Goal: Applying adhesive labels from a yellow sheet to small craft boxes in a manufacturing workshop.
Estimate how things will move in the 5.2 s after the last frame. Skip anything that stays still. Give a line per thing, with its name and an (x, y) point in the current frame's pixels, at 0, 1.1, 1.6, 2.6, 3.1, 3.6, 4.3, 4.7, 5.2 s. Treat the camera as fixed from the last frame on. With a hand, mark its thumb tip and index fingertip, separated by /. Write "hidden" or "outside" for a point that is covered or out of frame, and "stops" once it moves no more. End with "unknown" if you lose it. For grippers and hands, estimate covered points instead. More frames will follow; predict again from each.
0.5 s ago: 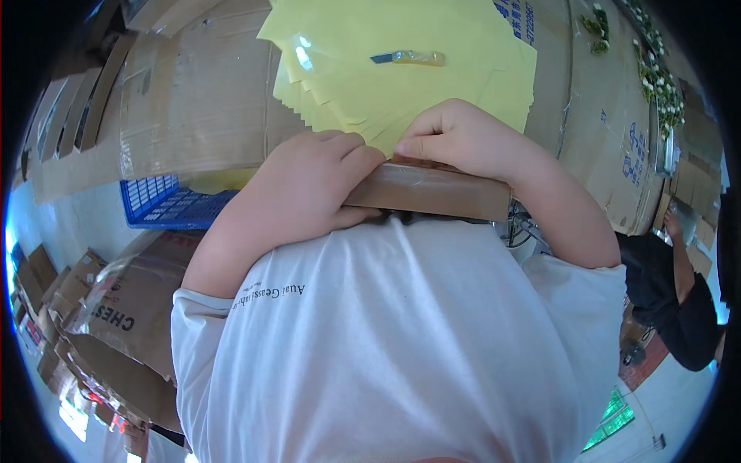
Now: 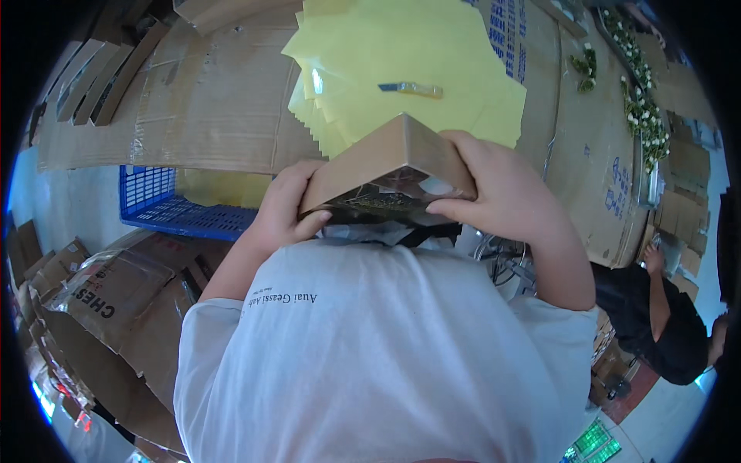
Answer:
brown cardboard craft box with clear lid: (391, 174) (430, 191) (430, 191) (430, 191) (451, 202) (459, 200) (434, 201) (425, 200) (419, 167)
small blade knife with taped handle: (411, 88) (419, 86) (415, 85) (434, 81) (432, 79) (432, 79) (432, 79) (432, 79) (423, 64)
left hand: (330, 217)/(324, 169) (360, 92)/(380, 79) (342, 65)/(355, 39) (400, 81)/(413, 63) (418, 220)/(427, 142) (419, 208)/(461, 151) (393, 225)/(389, 163) (343, 232)/(345, 192) (381, 32)/(383, 27)
right hand: (440, 213)/(441, 141) (429, 104)/(416, 78) (427, 99)/(410, 78) (425, 89)/(431, 59) (503, 128)/(505, 120) (448, 148)/(451, 149) (428, 193)/(427, 175) (454, 84)/(452, 64) (432, 79)/(428, 59)

